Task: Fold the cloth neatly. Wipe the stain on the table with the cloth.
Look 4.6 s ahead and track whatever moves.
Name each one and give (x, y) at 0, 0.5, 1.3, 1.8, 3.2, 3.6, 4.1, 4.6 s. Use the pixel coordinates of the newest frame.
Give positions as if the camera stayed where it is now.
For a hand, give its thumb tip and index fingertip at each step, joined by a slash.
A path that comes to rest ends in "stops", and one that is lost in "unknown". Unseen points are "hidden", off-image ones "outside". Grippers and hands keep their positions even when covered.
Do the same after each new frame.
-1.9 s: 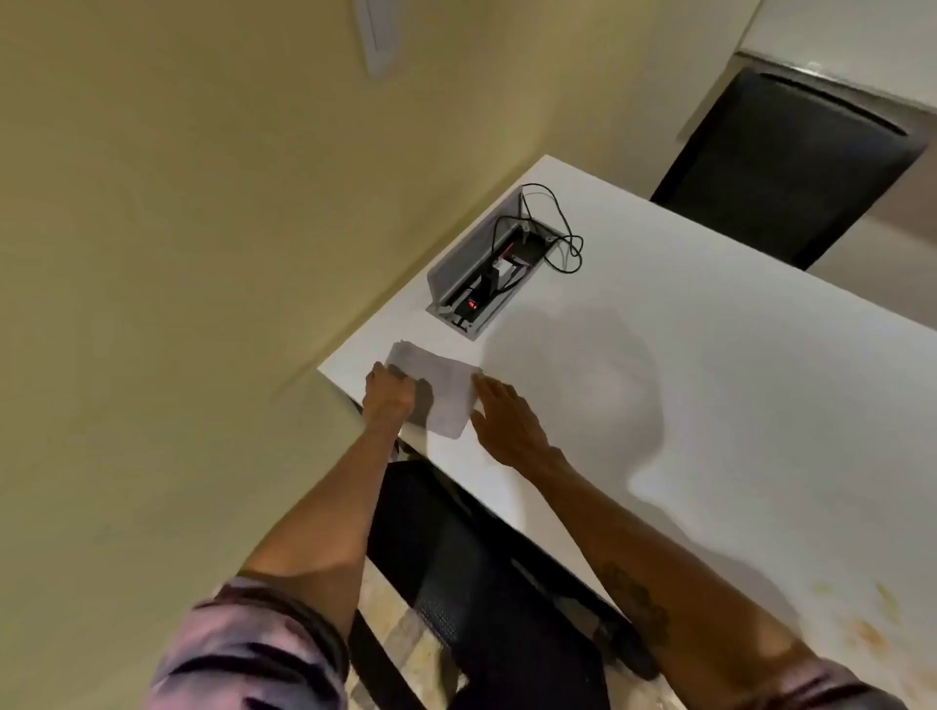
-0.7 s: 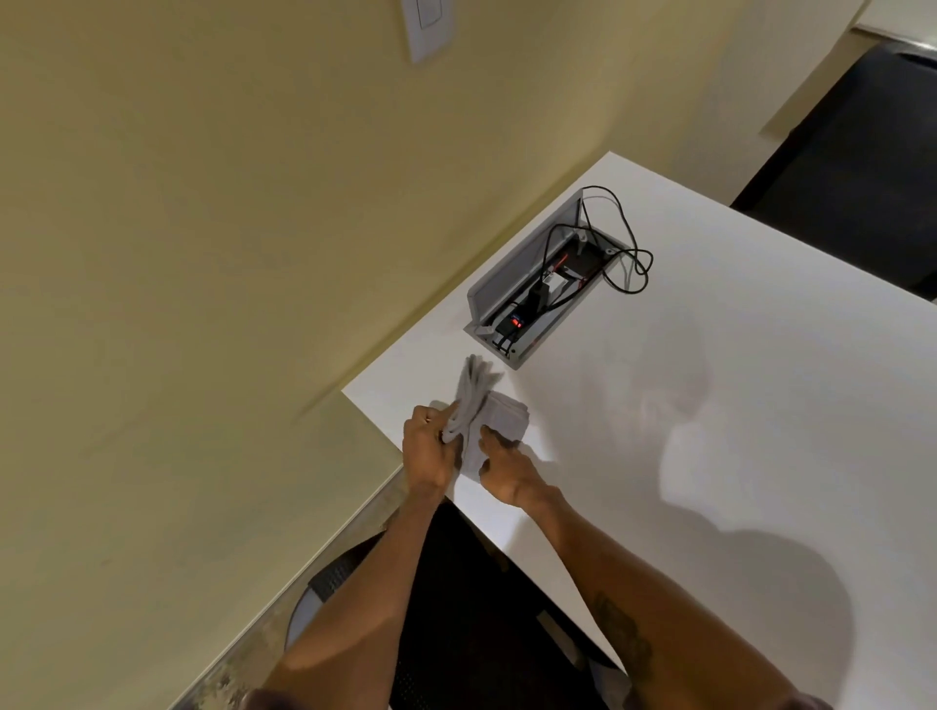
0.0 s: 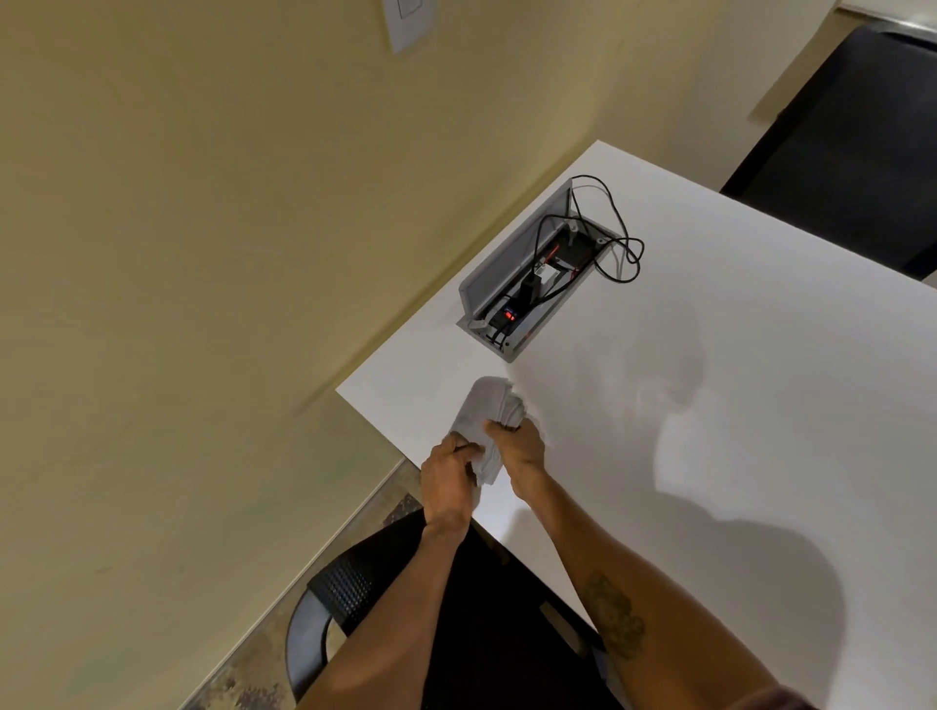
grey cloth: (485, 422) (483, 427) (626, 447) (905, 677) outside outside outside outside
left hand: (468, 460)/(482, 456) (472, 450)/(462, 471) (598, 417)/(589, 435) (917, 622)/(879, 638) outside/(868, 652) (895, 701)/(884, 634) (880, 682)/(875, 628) (875, 677)/(865, 623)
right hand: (488, 425)/(496, 421) (496, 438)/(501, 448) (594, 492)/(632, 437) outside/(925, 682) outside outside outside outside

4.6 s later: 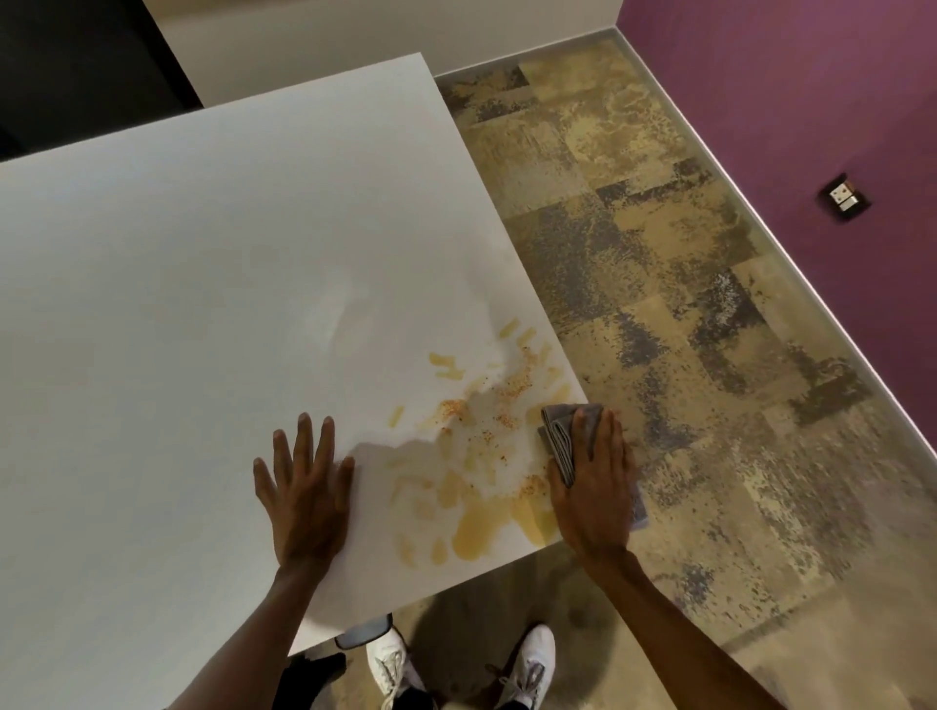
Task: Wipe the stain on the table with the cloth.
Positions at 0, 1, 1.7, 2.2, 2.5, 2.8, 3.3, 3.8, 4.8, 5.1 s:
grey cloth: (583, 454) (504, 325) (550, 466) (543, 493) (545, 433) (547, 378) (515, 304) (483, 343) (487, 517) (480, 472)
left hand: (340, 461)/(321, 426) (344, 458)/(321, 423) (347, 468)/(324, 430) (337, 479)/(322, 437) (340, 475)/(321, 441) (341, 473)/(323, 438) (343, 475)/(322, 435) (331, 475)/(322, 439) (324, 494)/(310, 456) (329, 491)/(310, 453)
right hand: (556, 458)/(589, 412) (486, 343)/(497, 289) (522, 488)/(536, 426) (524, 468)/(585, 476) unknown

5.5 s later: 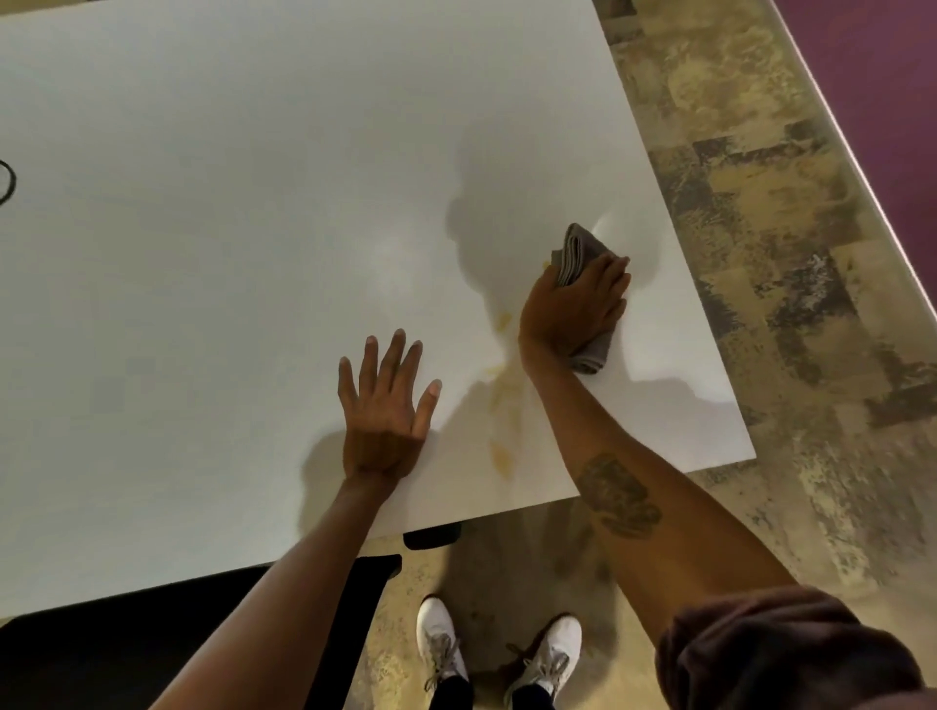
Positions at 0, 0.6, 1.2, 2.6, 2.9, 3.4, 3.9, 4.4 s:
grey cloth: (587, 290) (527, 270) (492, 390) (529, 482) (486, 525) (552, 508) (652, 487) (827, 489)
left hand: (427, 383)/(406, 346) (410, 387)/(408, 343) (406, 387)/(400, 345) (421, 398)/(405, 357) (419, 400)/(406, 358) (417, 399)/(406, 360) (424, 384)/(408, 372) (437, 386)/(412, 382)
right hand: (560, 263)/(614, 257) (486, 276)/(514, 234) (466, 416)/(460, 361) (509, 511)/(486, 456) (475, 561)/(439, 521) (540, 533)/(497, 524) (637, 512)/(600, 502) (767, 499)/(748, 476)

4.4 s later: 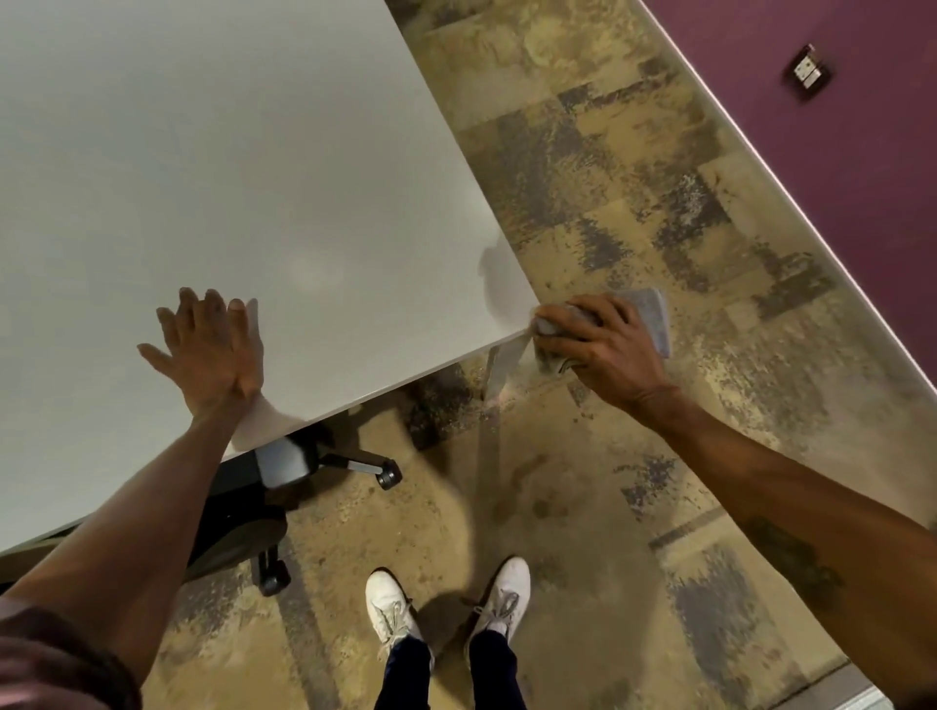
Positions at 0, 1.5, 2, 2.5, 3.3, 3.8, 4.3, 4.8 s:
grey cloth: (608, 329) (490, 161) (393, 92) (380, 171) (475, 225) (453, 165) (403, 71) (396, 82)
left hand: (232, 312)/(215, 316) (239, 305)/(212, 307) (235, 296)/(210, 301) stops
right hand: (566, 354)/(542, 336) (496, 128)/(494, 140) (383, 84)/(390, 87) (367, 172)/(367, 145) (453, 206)/(466, 206) (427, 129)/(461, 139) (373, 47)/(397, 52) (377, 79)/(388, 60)

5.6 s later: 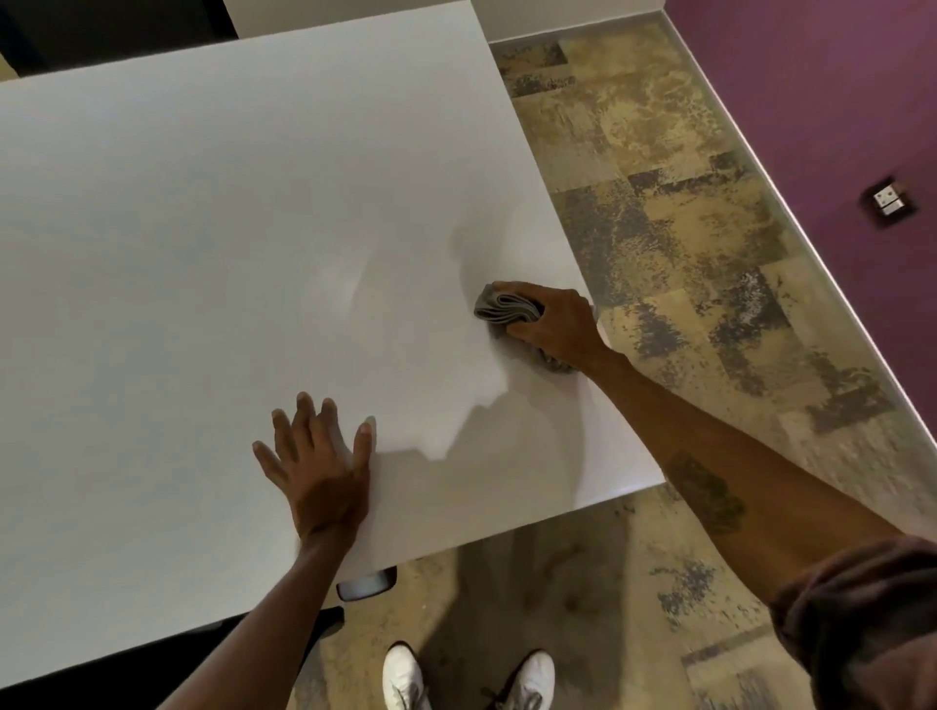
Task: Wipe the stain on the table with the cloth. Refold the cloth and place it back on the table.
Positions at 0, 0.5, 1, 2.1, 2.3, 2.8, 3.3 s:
grey cloth: (521, 319) (505, 454) (463, 672) (22, 604) outside outside outside
left hand: (363, 428)/(322, 415) (354, 433)/(328, 410) (347, 484)/(365, 496) outside outside outside outside
right hand: (509, 327)/(502, 286) (486, 472)/(480, 428) (457, 691)/(441, 659) outside/(41, 568) outside outside outside

